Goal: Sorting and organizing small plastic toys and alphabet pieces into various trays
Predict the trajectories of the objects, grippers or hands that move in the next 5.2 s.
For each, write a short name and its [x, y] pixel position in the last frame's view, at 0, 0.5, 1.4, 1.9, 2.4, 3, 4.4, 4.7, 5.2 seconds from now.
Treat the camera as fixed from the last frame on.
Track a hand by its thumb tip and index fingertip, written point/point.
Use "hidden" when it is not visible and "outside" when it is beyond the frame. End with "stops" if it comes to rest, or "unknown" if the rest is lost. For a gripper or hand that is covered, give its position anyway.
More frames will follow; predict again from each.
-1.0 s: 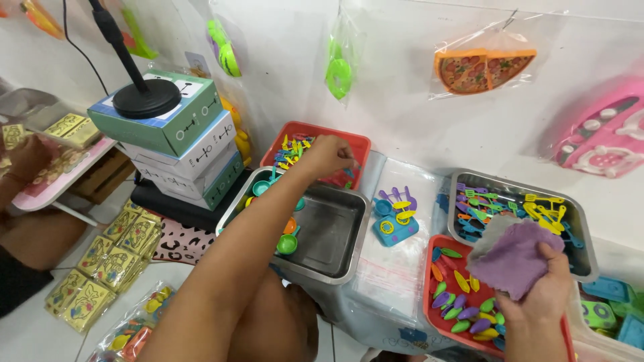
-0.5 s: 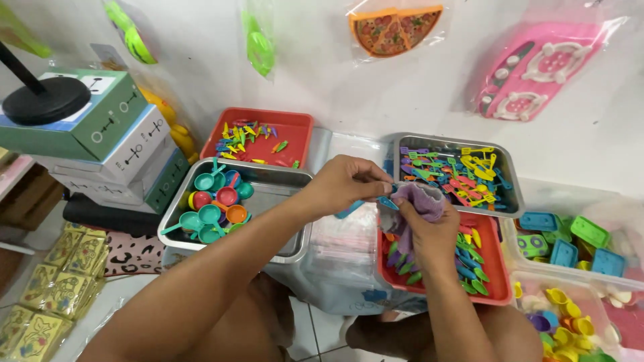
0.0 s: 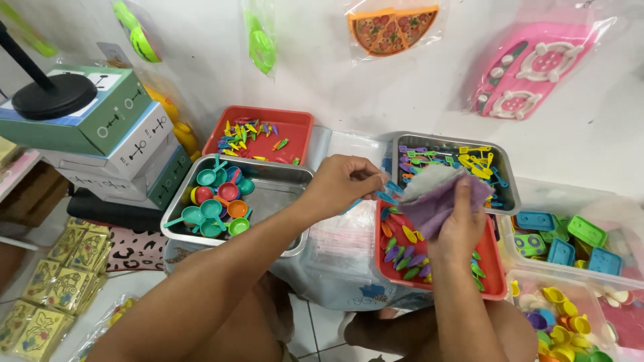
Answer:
purple and grey cloth: [441, 197] [396, 222] [418, 186] [385, 214] [386, 215] [387, 185] [393, 185] [388, 190] [391, 190]
small blue plastic toy utensil: [388, 194] [381, 198] [387, 212] hidden hidden hidden [362, 162] [372, 178] [373, 170]
left hand: [384, 181]/[386, 181] [377, 182]/[378, 184] [386, 200]/[385, 202] [381, 199]/[377, 197] [384, 202]/[376, 200] [376, 164]/[379, 158] [352, 172]/[356, 155] [366, 183]/[371, 167] [361, 176]/[368, 158]
right hand: [465, 176]/[459, 188] [400, 195]/[396, 200] [425, 183]/[429, 182] [389, 209]/[388, 202] [402, 207]/[398, 220] [401, 190]/[399, 185] [461, 183]/[441, 172] [378, 198]/[405, 167] [397, 190]/[400, 184]

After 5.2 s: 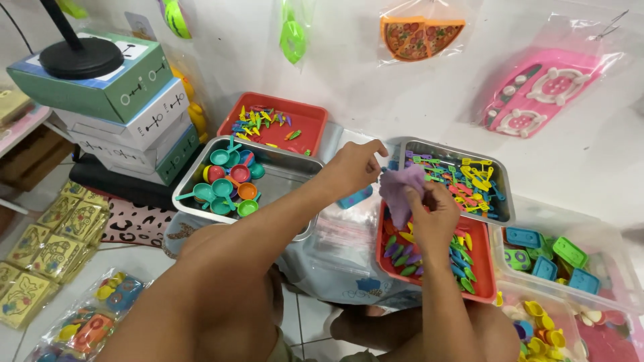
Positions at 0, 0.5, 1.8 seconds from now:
purple and grey cloth: [401, 191] [427, 190] [393, 227]
left hand: [373, 174]/[381, 158] [367, 181]/[383, 165] [409, 184]/[395, 206]
right hand: [406, 192]/[410, 186] [449, 190]/[451, 183] [387, 212]/[400, 202]

